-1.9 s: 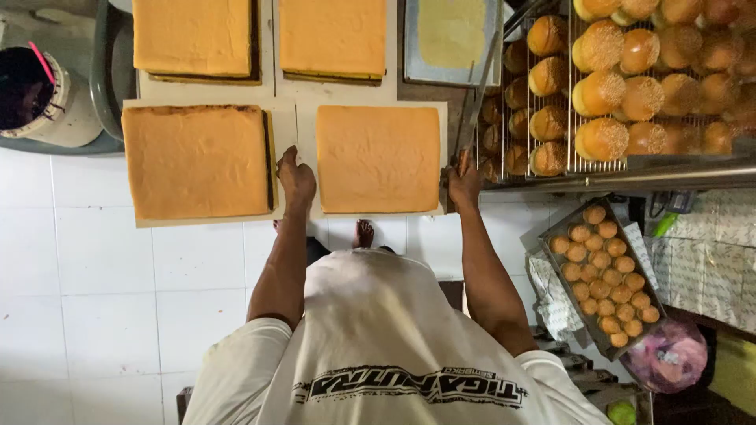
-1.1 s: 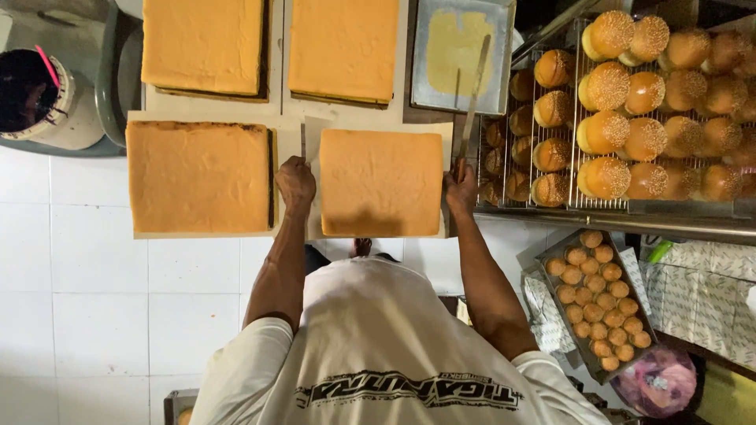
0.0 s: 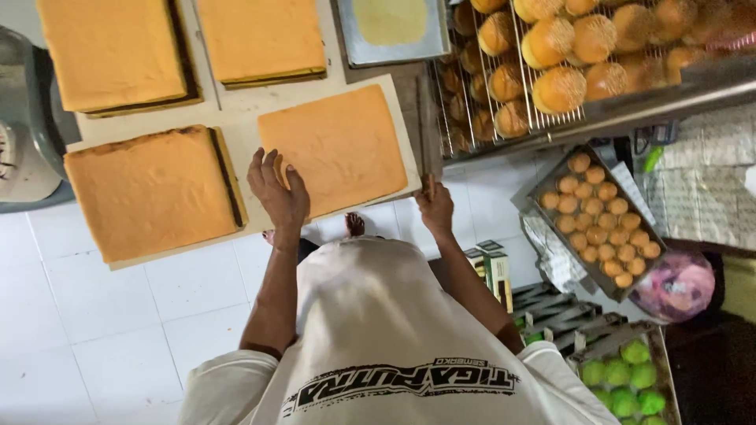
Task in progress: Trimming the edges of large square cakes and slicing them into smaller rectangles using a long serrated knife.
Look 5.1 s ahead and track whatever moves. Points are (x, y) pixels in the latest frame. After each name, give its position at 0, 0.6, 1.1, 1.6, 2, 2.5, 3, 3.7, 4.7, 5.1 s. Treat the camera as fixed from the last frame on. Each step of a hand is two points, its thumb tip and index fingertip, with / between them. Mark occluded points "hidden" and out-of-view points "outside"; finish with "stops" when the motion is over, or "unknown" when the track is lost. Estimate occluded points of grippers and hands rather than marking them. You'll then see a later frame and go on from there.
long serrated knife with wooden handle: (424, 136) (422, 133) (419, 129) (426, 141) (407, 159) (409, 153) (410, 158) (412, 153) (405, 153) (406, 151)
left hand: (288, 167)/(274, 152) (247, 227)/(236, 213) (290, 229)/(279, 226) (284, 237)/(283, 247) (363, 162)/(368, 139) (388, 122)/(381, 93) stops
right hand: (415, 191)/(425, 190) (415, 191)/(425, 182) (414, 187)/(424, 183) (424, 209)/(425, 194) (421, 213)/(426, 193) (420, 219)/(428, 198) (419, 224)/(429, 195) (430, 221)/(435, 198) (422, 217)/(428, 193) (423, 214)/(427, 192)

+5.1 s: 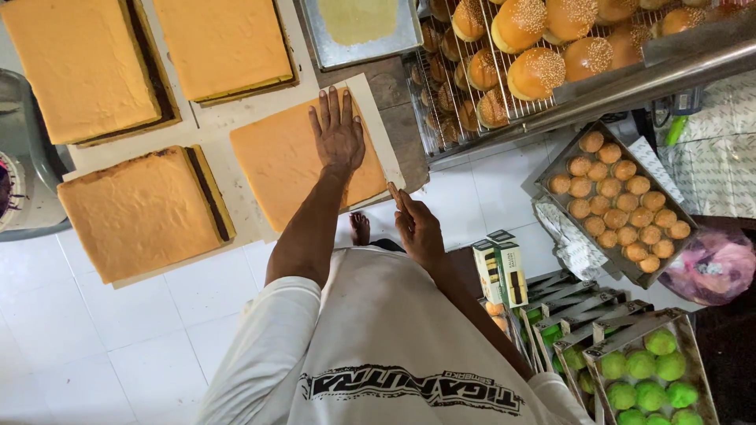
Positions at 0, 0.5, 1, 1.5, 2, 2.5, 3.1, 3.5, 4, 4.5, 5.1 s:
left hand: (356, 120)/(345, 91) (356, 120)/(345, 92) (356, 121)/(346, 94) (357, 121)/(346, 94) (358, 123)/(347, 95) (357, 127)/(344, 99) (359, 131)/(346, 103) (361, 140)/(349, 111) (363, 144)/(350, 115) (377, 205)/(355, 147) (391, 184)/(357, 135)
right hand: (398, 214)/(401, 191) (394, 205)/(399, 181) (390, 196)/(390, 171) (389, 189)/(384, 162) (392, 185)/(384, 161) (393, 199)/(393, 177) (385, 187)/(380, 161) (388, 196)/(385, 170) (392, 202)/(386, 181) (398, 215)/(396, 191) (393, 217)/(394, 195)

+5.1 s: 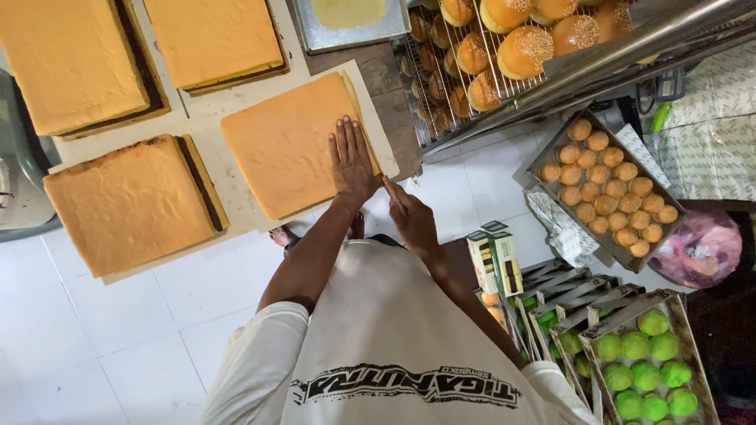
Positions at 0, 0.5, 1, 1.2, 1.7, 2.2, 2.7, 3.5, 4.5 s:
right hand: (391, 202)/(391, 180) (390, 204)/(392, 182) (389, 207)/(393, 184) (399, 218)/(401, 194) (396, 210)/(399, 187) (388, 189)/(387, 161) (385, 187)/(386, 160) (391, 206)/(391, 182) (394, 218)/(391, 191)

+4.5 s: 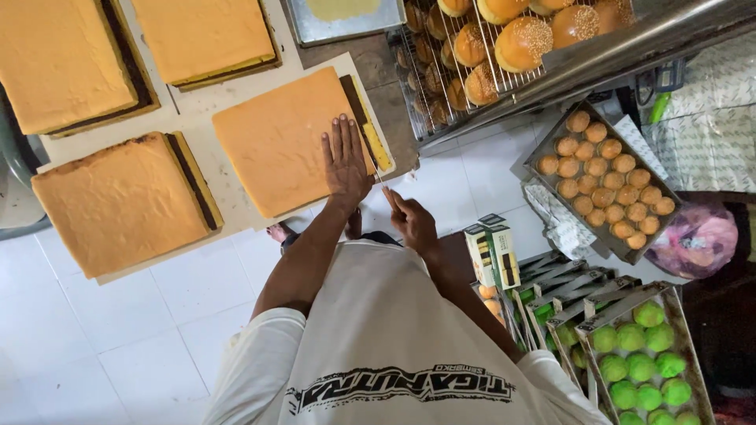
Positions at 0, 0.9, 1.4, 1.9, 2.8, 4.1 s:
long serrated knife with wooden handle: (370, 157) (373, 166) (374, 155) (380, 143) (377, 135) (380, 133)
left hand: (376, 174)/(349, 122) (377, 173)/(350, 122) (380, 177)/(351, 123) (379, 181)/(354, 125) (384, 182)/(355, 128) (387, 187)/(356, 131)
right hand: (393, 217)/(389, 190) (397, 218)/(391, 193) (400, 222)/(397, 193) (401, 198)/(404, 171) (397, 190)/(393, 159) (403, 194)/(406, 172)

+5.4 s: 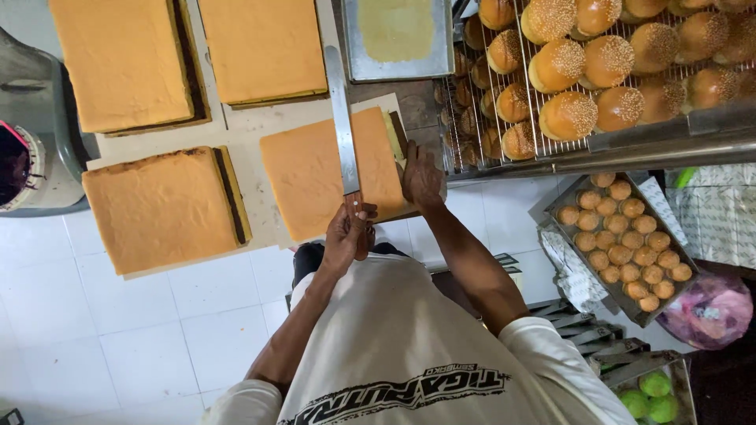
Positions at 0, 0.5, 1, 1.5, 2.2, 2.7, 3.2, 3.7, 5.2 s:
square orange layer cake on parchment: (334, 174) (334, 174) (334, 174) (334, 174) (334, 174) (334, 174) (337, 178) (340, 178) (351, 198)
long serrated knife with wooden handle: (345, 142) (355, 139) (351, 141) (345, 128) (435, 117) (430, 110) (408, 108) (408, 99) (277, 131)
yellow and brown cake trimmings: (400, 144) (404, 152) (407, 68) (391, 38) stops
left hand: (362, 212)/(369, 209) (369, 207)/(376, 206) (366, 206)/(372, 202) (361, 196)/(369, 193) (419, 197)/(424, 178) (247, 205)/(239, 189) (275, 229)/(268, 222) (276, 220)/(271, 213) (390, 253)/(400, 250)
right hand: (395, 162)/(412, 142) (412, 145)/(409, 149) (414, 51)/(417, 35) (413, 56)/(422, 62) (408, 211)/(406, 181) (435, 176)/(442, 163) (407, 167)/(426, 157) (405, 165)/(414, 166) (338, 127)/(332, 117)

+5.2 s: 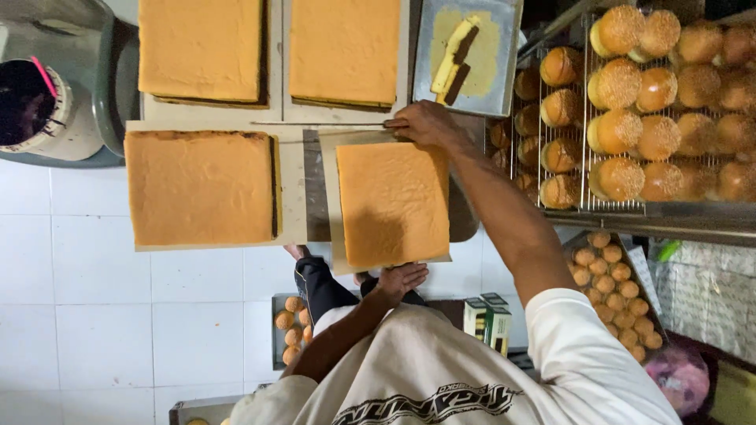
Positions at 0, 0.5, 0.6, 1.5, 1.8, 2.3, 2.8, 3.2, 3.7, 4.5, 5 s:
square orange layer cake on parchment: (393, 203) (385, 192) (386, 191) (398, 189) (398, 186) (409, 196) (435, 201) (426, 201) (415, 192) stops
long serrated knife with wooden handle: (337, 124) (391, 119) (493, 135) (475, 215) (469, 214) (493, 215) (517, 191) (499, 153) (498, 125) (485, 196) (467, 207)
left hand: (410, 263)/(418, 262) (411, 259)/(420, 259) (403, 257)/(419, 260) (395, 297)/(400, 292) (339, 148)/(342, 150) (343, 138)/(346, 128) (361, 171)/(362, 171) (351, 202)/(348, 205) (333, 212)/(331, 211) (453, 172)/(451, 142) (452, 167)/(451, 138)
right hand: (398, 133)/(393, 122) (433, 134)/(441, 118) (472, 176)/(475, 179) (428, 252)/(428, 250) (422, 252)/(423, 252) (449, 249)/(447, 253) (488, 235)/(491, 241) (489, 207)/(498, 214) (476, 177)/(492, 173) (479, 249)/(489, 231) (466, 260)/(478, 244)

